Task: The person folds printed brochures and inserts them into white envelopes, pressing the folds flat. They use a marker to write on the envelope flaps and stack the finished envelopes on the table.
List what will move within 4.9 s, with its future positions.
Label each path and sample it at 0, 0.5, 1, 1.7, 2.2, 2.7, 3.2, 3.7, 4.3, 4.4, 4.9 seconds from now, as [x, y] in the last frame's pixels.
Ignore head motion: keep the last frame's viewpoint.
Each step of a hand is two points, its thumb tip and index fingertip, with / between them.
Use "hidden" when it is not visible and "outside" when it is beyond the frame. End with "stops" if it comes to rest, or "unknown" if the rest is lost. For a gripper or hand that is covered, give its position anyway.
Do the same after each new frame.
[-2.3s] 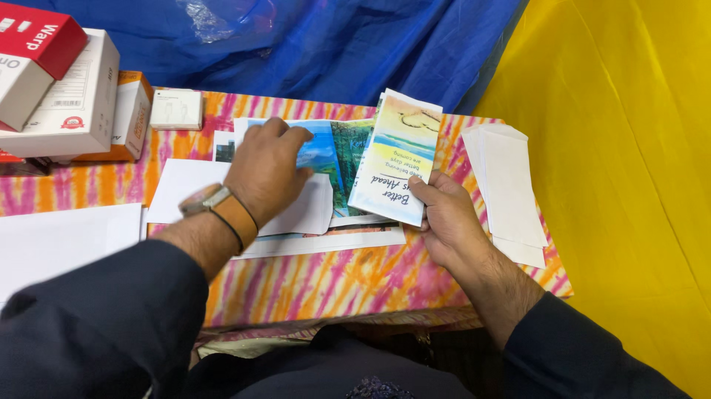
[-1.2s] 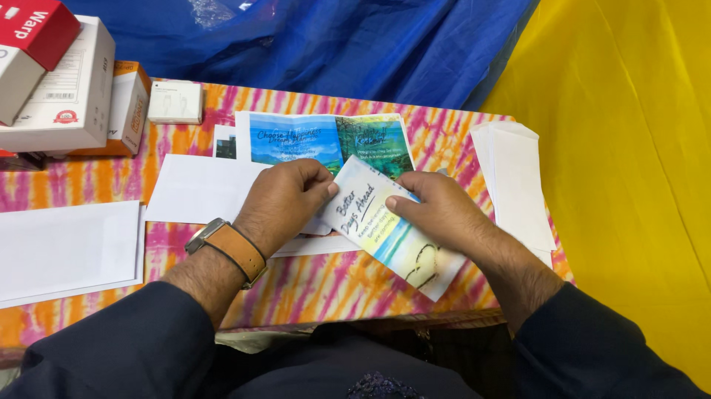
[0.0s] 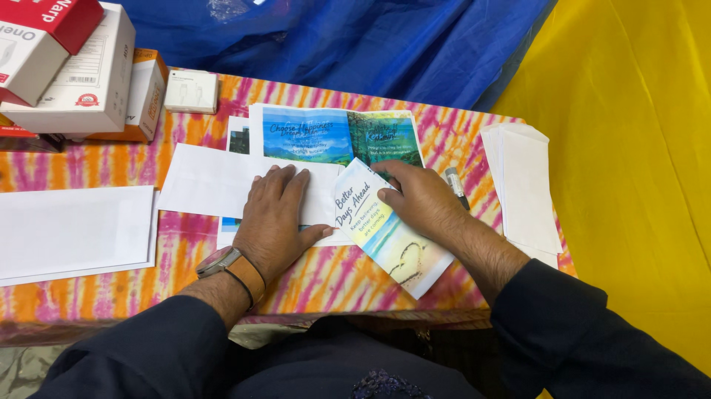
folded beach-print brochure: [391, 228] [396, 230] [389, 221] [378, 216] [363, 208] [379, 204] [387, 199] [388, 194] [385, 182] [381, 182] hidden
white envelope: [250, 186] [250, 184] [252, 184] [250, 184] [252, 187] [261, 192] [270, 202] [274, 206] [279, 203] [280, 204] [285, 207]
left hand: [329, 233]/[303, 172] [327, 232]/[303, 173] [328, 235]/[307, 174] [327, 234]/[306, 175] [328, 237]/[309, 177] [333, 253]/[333, 161] [339, 237]/[355, 154] [341, 238]/[355, 151] [351, 228]/[357, 136] [353, 226]/[358, 136] [356, 221]/[366, 131]
right hand: [379, 197]/[376, 171] [382, 199]/[366, 179] [370, 192]/[359, 175] [407, 202]/[414, 187] [388, 193]/[395, 183] [394, 193]/[392, 188] [404, 184]/[407, 183] [402, 177]/[408, 178] [401, 176]/[409, 165] [396, 178]/[401, 169] [360, 195]/[361, 181]

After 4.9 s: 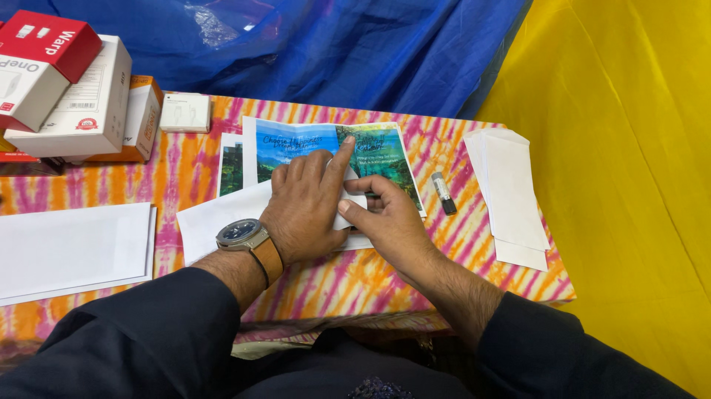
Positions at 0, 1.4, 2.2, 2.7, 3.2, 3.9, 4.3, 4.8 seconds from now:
white envelope: [270, 217] [323, 207] [320, 214] [312, 216] [291, 207] [288, 219] stops
glue tube with black tip: [443, 193] [443, 193] [443, 193] [443, 193] [443, 193] [380, 207] [384, 203] [374, 166]
left hand: [342, 229]/[345, 141] [334, 248]/[321, 201] [378, 242]/[383, 203] [382, 236]/[378, 186] [355, 211]/[347, 163] [346, 220]/[347, 185] [343, 217]/[353, 189] [345, 217]/[354, 195]
right hand: [343, 202]/[344, 189] [387, 211]/[393, 190] [384, 233]/[389, 208] [390, 248]/[388, 219] [399, 231]/[396, 216] [380, 214]/[381, 196] [381, 209]/[384, 196] [367, 173]/[372, 168]

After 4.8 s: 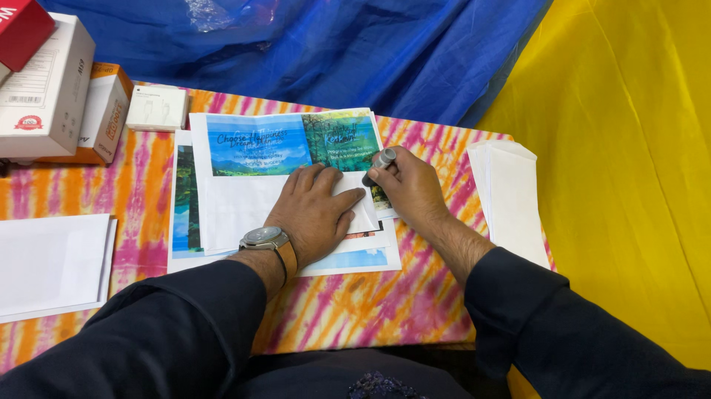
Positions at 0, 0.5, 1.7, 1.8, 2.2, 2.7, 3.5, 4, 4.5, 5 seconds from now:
glue tube with black tip: [380, 165] [371, 176] [383, 174] [386, 187] [394, 203] [376, 162] [396, 214] [382, 186] [379, 161] [402, 221]
left hand: [350, 214]/[359, 192] [351, 217]/[345, 197] [348, 209]/[354, 178] stops
right hand: [373, 171]/[377, 166] [362, 184]/[368, 176] [376, 179]/[383, 175] [380, 193]/[386, 187] [383, 212]/[389, 203] [367, 172]/[376, 162] [386, 222]/[393, 211] [370, 195]/[384, 186] [368, 170]/[381, 161] [392, 228]/[401, 220]

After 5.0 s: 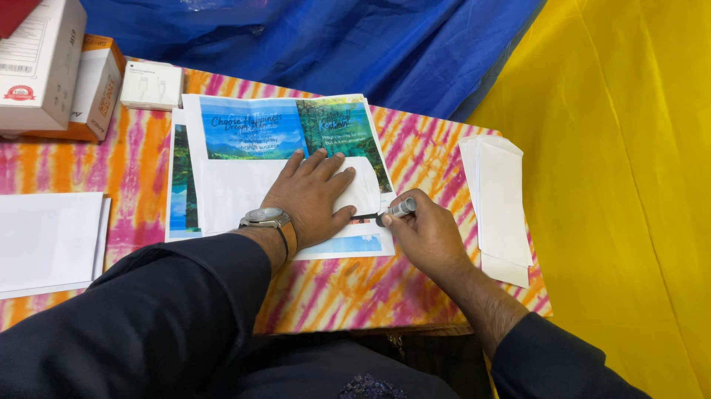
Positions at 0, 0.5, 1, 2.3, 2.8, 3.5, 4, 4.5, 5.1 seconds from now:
glue tube with black tip: [397, 211] [373, 168] [374, 153] [371, 139] [385, 183] [371, 180] [373, 137] [390, 173] [400, 194]
right hand: [387, 217]/[395, 209] [363, 179]/[373, 171] [365, 164]/[376, 155] [359, 151]/[371, 141] [373, 193]/[383, 184] [358, 192]/[369, 183] [362, 147]/[375, 140] [379, 181]/[390, 173] [388, 203]/[396, 194]

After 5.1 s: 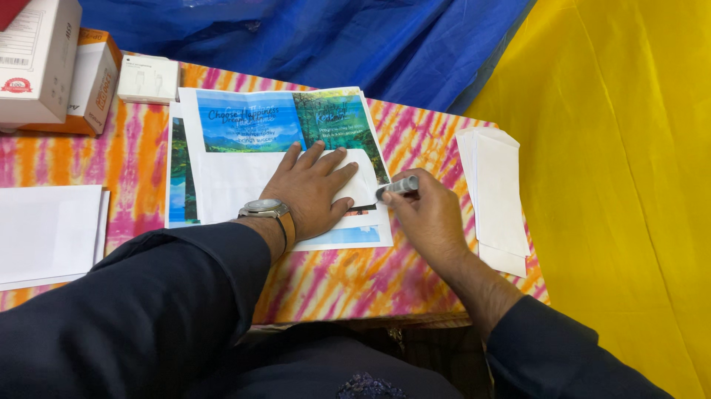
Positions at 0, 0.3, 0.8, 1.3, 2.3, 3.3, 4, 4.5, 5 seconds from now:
glue tube with black tip: [398, 187] [374, 171] [369, 135] [385, 195] [368, 137] [388, 159] [374, 134] [386, 175] [452, 202]
left hand: [349, 201]/[352, 164] [349, 202]/[351, 174] [348, 204]/[348, 180] [347, 203]/[347, 172] [349, 206]/[347, 170] [348, 205]/[357, 179] unknown
right hand: [386, 197]/[394, 187] [363, 180]/[374, 173] [361, 146]/[371, 138] [376, 202]/[382, 192] [359, 146]/[371, 137] [379, 164]/[393, 161] [363, 144]/[377, 134] [375, 183]/[390, 178] [438, 198]/[448, 187]

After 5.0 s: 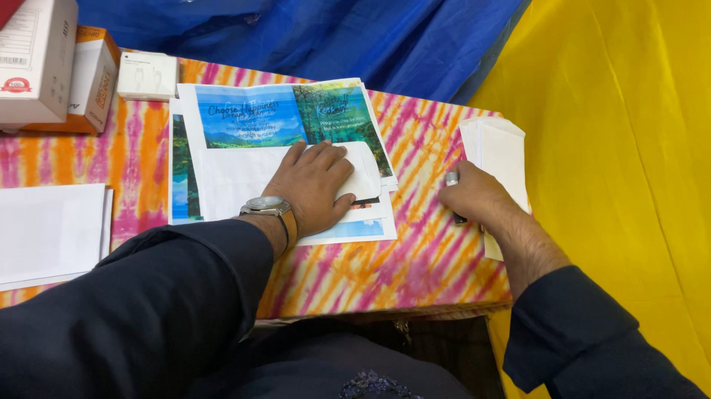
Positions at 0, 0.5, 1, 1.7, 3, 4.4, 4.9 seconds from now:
white envelope: [289, 181] [293, 176] [285, 178] [276, 182] [291, 190] [328, 177] [319, 185]
left hand: [348, 199]/[346, 169] [347, 192]/[345, 173] [345, 193]/[345, 172] [351, 195]/[355, 154] [392, 156]/[380, 158] [299, 170]/[304, 174] [260, 177]/[270, 179]
right hand: [440, 191]/[450, 180] [406, 174]/[406, 161] [362, 174]/[367, 166] [369, 223]/[361, 195] [370, 182]/[378, 195] [315, 225]/[316, 208] [380, 199]/[382, 184]

